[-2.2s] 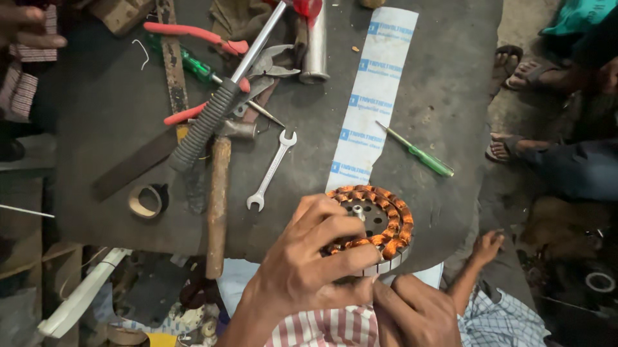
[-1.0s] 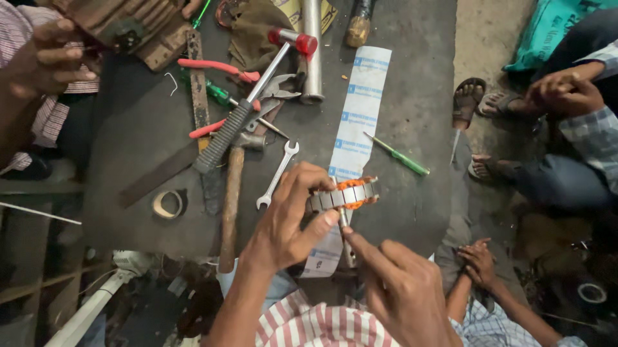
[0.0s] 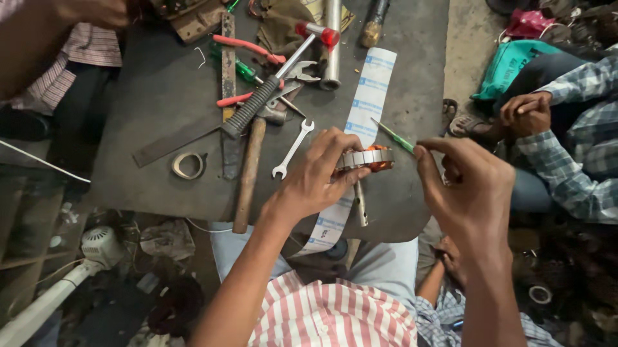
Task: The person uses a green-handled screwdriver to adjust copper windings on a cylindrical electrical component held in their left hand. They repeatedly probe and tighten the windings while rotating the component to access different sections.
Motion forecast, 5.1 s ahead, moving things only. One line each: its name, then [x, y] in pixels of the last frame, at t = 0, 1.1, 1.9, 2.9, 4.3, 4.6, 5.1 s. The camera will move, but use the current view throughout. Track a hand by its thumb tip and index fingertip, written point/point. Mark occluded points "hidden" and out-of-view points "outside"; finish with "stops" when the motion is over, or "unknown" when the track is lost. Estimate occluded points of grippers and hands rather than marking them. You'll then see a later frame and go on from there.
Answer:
copper-wound motor stator with shaft: [363, 160] [375, 180] [373, 178] [373, 164] [367, 172] [365, 172] [371, 170]
left hand: [367, 172]/[356, 144] [386, 194]/[374, 160] [382, 198]/[383, 171] [382, 186]/[375, 152] [373, 187]/[374, 158] [378, 186]/[363, 150] [381, 183]/[361, 148]
right hand: [420, 150]/[425, 141] [365, 130]/[387, 126] [413, 148]/[437, 144] [410, 250]/[407, 230] [390, 130]/[392, 122] [382, 133]/[381, 123] [370, 120]/[381, 109]

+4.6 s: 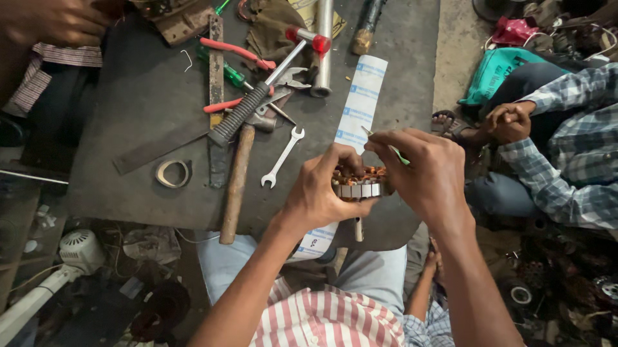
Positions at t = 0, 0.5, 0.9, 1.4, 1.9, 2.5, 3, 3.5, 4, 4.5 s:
copper-wound motor stator with shaft: [359, 184] [365, 182] [363, 180] [365, 175] [367, 178] [366, 178] [368, 173] [372, 173] [370, 174] [365, 171]
left hand: [372, 198]/[357, 162] [374, 195]/[355, 160] [376, 199]/[377, 165] [374, 187]/[365, 162] [380, 190]/[371, 167] [377, 203]/[371, 163] [378, 185]/[368, 154] [375, 178]/[366, 151] [366, 181]/[362, 153] [366, 177]/[359, 151]
right hand: [377, 146]/[376, 136] [366, 133]/[377, 123] [364, 130]/[375, 121] [400, 181]/[410, 174] [383, 219]/[386, 209] [400, 235]/[397, 221] [388, 224]/[388, 214] [382, 214]/[384, 201] [399, 206]/[398, 190] [405, 163]/[411, 159]

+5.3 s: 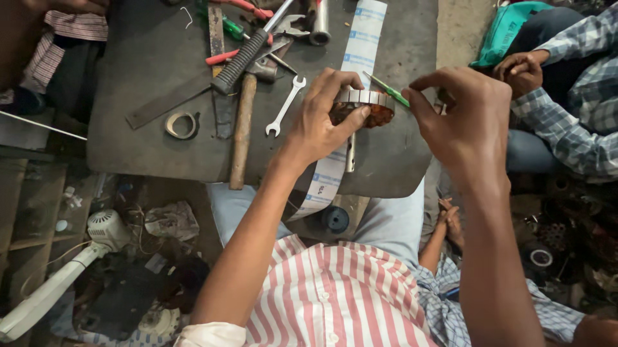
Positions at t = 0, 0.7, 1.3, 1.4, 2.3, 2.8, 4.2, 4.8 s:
left hand: [365, 110]/[357, 84] [374, 116]/[354, 78] [375, 130]/[381, 96] [377, 130]/[380, 98] [376, 122]/[371, 91] [373, 129]/[375, 100] [365, 113]/[364, 87] [366, 110]/[363, 86]
right hand: [409, 91]/[416, 85] [370, 78]/[385, 67] [371, 70]/[407, 70] [371, 73]/[404, 72] [391, 156]/[389, 141] [377, 149]/[366, 128] [395, 133]/[402, 103] [386, 136]/[395, 103]

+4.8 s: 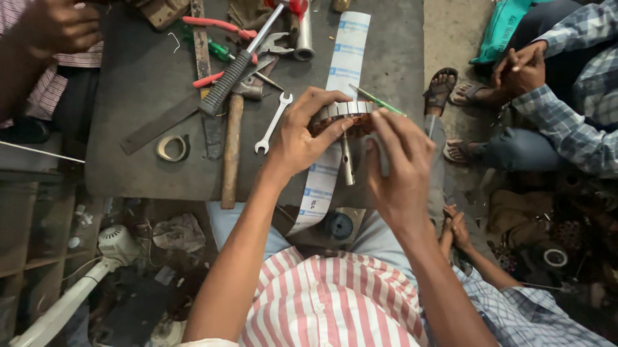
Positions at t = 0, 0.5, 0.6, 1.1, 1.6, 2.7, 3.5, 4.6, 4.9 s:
slim green-handled tester screwdriver: [379, 101] [379, 101] [379, 101] [379, 101] [379, 101] [379, 101] [422, 144] [415, 113] [411, 122]
left hand: [349, 123]/[345, 99] [346, 122]/[343, 98] [346, 122]/[343, 99] [344, 127]/[342, 105] [341, 133]/[340, 111] [338, 136]/[340, 116] [341, 137]/[342, 114] [344, 137]/[344, 111] [347, 136]/[346, 110]
right hand: [372, 147]/[377, 115] [367, 147]/[369, 123] [374, 142]/[380, 119] [358, 127]/[384, 88] [357, 142]/[369, 100] [405, 114]/[411, 95] [432, 154]/[435, 140] [411, 123]/[411, 113] [400, 132]/[402, 118]

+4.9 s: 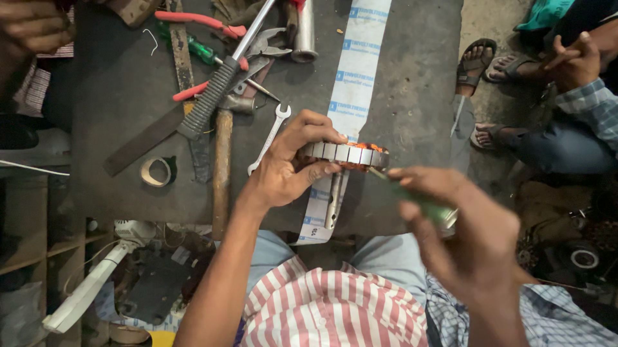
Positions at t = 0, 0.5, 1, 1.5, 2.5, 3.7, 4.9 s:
copper-wound motor stator with shaft: [345, 155] [346, 156] [347, 157] [346, 156] [352, 146] [350, 161] [356, 172]
slim green-handled tester screwdriver: [413, 196] [423, 196] [426, 191] [445, 198] [385, 102] stops
left hand: [340, 172]/[340, 140] [341, 173]/[341, 140] [344, 174]/[342, 141] [340, 176]/[340, 144] [354, 161]/[351, 129] [357, 173]/[354, 147] [363, 195]/[370, 157]
right hand: [399, 196]/[404, 178] [414, 200]/[423, 181] [416, 195]/[420, 179] [452, 210]/[451, 189] [354, 181]/[362, 163] [382, 143]/[391, 132] [367, 143]/[365, 144]

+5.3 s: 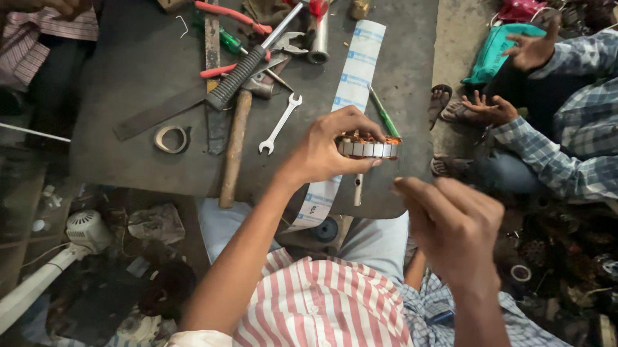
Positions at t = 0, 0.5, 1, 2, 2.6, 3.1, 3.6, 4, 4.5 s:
copper-wound motor stator with shaft: [369, 148] [369, 133] [367, 138] [373, 145] [369, 143] [370, 141] [369, 135] stops
left hand: [373, 163]/[378, 136] [375, 149]/[373, 118] [376, 150]/[376, 128] [380, 162]/[376, 126] [375, 158]/[382, 130] [378, 153]/[383, 128] [380, 151]/[381, 121] [377, 147]/[374, 117] [376, 148]/[378, 124]
right hand: [401, 188]/[403, 179] [386, 189]/[381, 180] [424, 142]/[423, 136] [395, 119]/[390, 111] [402, 124]/[399, 123] [391, 170]/[391, 160] [394, 174]/[396, 165] [388, 178]/[382, 166] [412, 131]/[412, 123]

